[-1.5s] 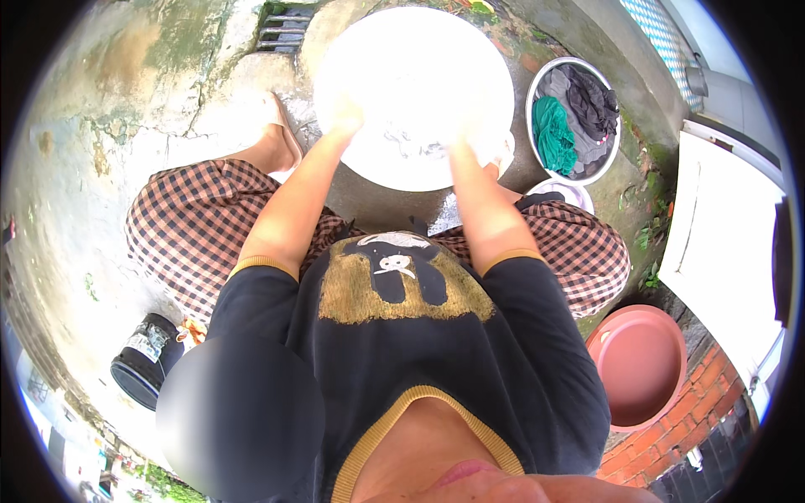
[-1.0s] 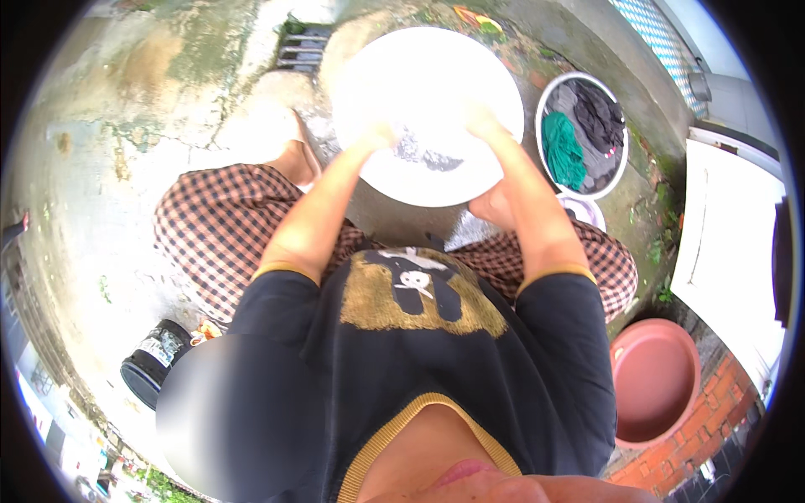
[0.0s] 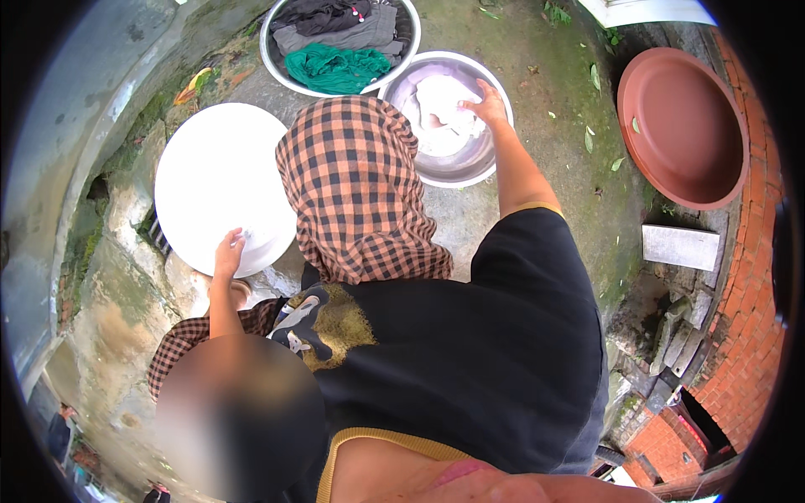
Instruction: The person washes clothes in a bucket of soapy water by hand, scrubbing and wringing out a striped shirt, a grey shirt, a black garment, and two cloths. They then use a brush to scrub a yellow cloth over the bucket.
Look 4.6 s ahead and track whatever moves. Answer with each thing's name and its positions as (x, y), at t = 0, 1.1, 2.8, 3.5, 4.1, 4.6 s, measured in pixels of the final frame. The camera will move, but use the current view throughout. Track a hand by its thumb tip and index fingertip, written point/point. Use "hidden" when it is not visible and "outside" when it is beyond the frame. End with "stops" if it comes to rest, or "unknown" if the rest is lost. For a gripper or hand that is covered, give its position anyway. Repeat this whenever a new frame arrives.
white and lilac cloth: (439, 111) outside (270, 183) (308, 202) (276, 177) (284, 180)
left hand: (242, 239)/(239, 228) (223, 203)/(225, 193) (215, 199)/(227, 187) (284, 216)/(282, 214) (251, 211)/(253, 208) (247, 208)/(253, 209)
right hand: (459, 104)/(475, 81) outside (234, 163)/(239, 169) (281, 203)/(287, 195) (235, 152)/(239, 150) (265, 156)/(268, 153)

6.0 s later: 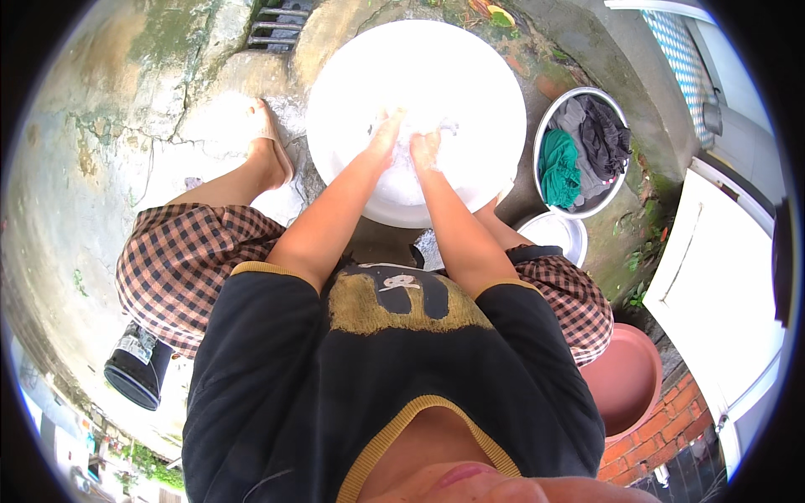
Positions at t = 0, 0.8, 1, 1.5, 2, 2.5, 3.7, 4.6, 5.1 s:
white and lilac cloth: (407, 136) (425, 121) (420, 120) (410, 131) (406, 120) (412, 131) (430, 145) (601, 209) (615, 224)
left hand: (394, 102)/(391, 97) (404, 105)/(402, 103) (399, 126)/(397, 99) (401, 105)/(396, 103) (393, 84)/(406, 88) (408, 108)/(394, 104) (447, 122)/(446, 110) (556, 189)/(557, 178) (523, 169)/(527, 163)
right hand: (417, 123)/(425, 109) (442, 115)/(455, 99) (432, 128)/(453, 107) (417, 131)/(426, 118) (413, 109)/(433, 83) (424, 107)/(436, 105) (442, 113)/(422, 109) (602, 196)/(603, 194) (623, 222)/(630, 225)

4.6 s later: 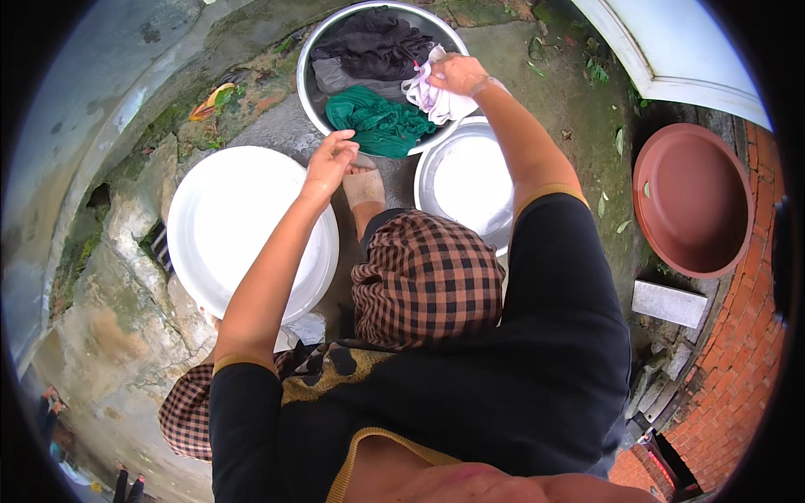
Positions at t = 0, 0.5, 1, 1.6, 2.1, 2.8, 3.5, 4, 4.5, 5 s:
white and lilac cloth: (436, 91) (443, 88) (440, 88) (418, 93) stops
yellow cloth: hidden hidden hidden hidden (278, 481) outside (243, 229) (268, 226) (266, 225) (275, 210)
left hand: (354, 147)/(354, 135) (311, 175)/(316, 164) (250, 230)/(251, 220) (180, 258)/(177, 249) (210, 475)/(204, 470) (159, 502)/(150, 496) (235, 245)/(236, 244) (240, 235)/(248, 232) (235, 227)/(244, 218) (252, 236)/(258, 237)
right hand: (430, 79)/(436, 74) (466, 70)/(477, 62) (463, 94)/(462, 88) (460, 91)/(456, 81) (154, 216)/(154, 210) (122, 332)/(110, 315) (272, 213)/(267, 200) (265, 229)/(261, 215) (235, 228)/(243, 221) (287, 226)/(278, 207)

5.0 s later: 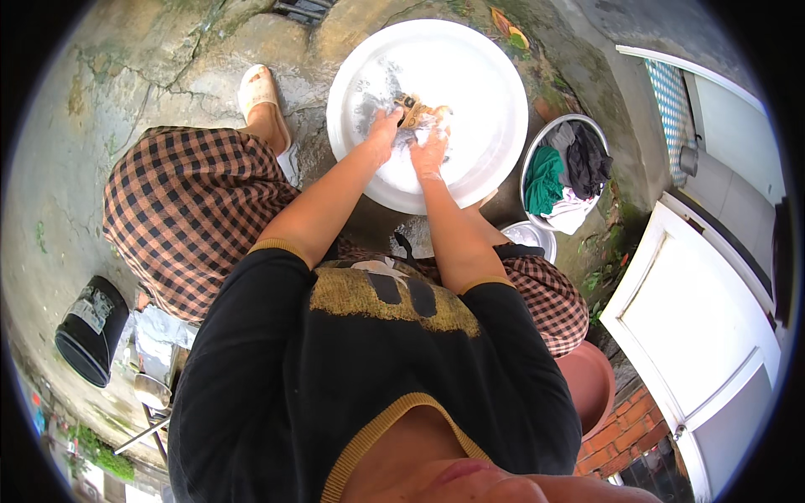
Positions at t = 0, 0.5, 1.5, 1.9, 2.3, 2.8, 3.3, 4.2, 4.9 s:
yellow cloth: (416, 114) (397, 111) (439, 116) (421, 125) (387, 111) (432, 111) (425, 122) (374, 116) (408, 93)
left hand: (396, 109)/(384, 108) (410, 87)/(421, 97) (375, 130)/(398, 118) (381, 133)/(383, 126) (379, 92)/(399, 99) (419, 77)/(423, 88) (389, 116)/(402, 95) (372, 91)/(397, 96) (393, 135)/(412, 118)
right hand: (411, 135)/(428, 120) (402, 105)/(410, 112) (477, 127)/(479, 125) (428, 127)/(438, 118) (374, 119)/(380, 111) (476, 106)/(471, 104) (444, 127)/(452, 111) (372, 117)/(378, 119) (447, 115)/(463, 98)

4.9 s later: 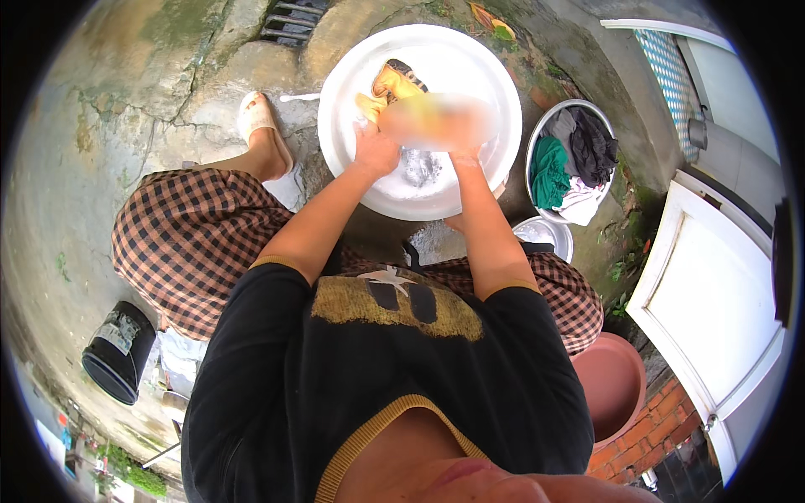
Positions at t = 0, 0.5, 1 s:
yellow cloth: (402, 101) (418, 133) (421, 127)
left hand: (391, 144)/(408, 125) (392, 119)/(390, 117) (411, 110)/(425, 104)
right hand: (443, 117)/(457, 99) (422, 118)/(424, 112) (443, 115)/(438, 109)

